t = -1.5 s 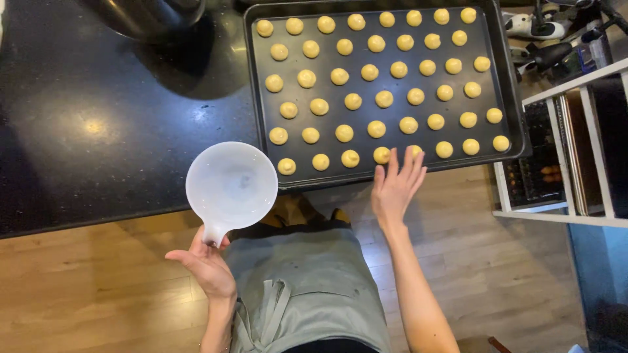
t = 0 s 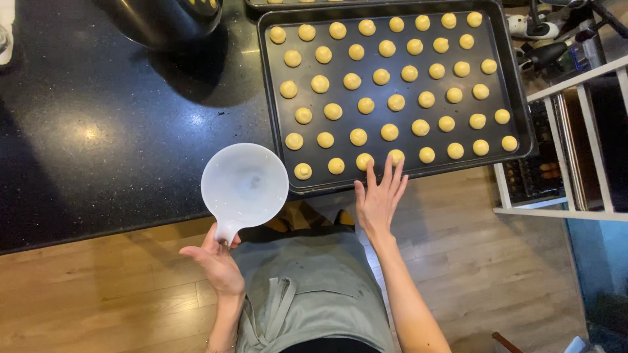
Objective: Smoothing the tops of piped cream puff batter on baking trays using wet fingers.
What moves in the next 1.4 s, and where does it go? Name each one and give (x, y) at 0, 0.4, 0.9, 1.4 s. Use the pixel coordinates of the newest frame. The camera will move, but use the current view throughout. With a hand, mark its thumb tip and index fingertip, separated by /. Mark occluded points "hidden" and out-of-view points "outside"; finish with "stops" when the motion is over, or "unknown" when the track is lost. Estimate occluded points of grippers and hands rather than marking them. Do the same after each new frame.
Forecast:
translucent white plastic measuring cup: (244, 186) (242, 187) (256, 192) (251, 192)
right hand: (357, 182)/(371, 161) (357, 170)/(371, 151) (311, 234)/(299, 182) (338, 180)/(343, 159)

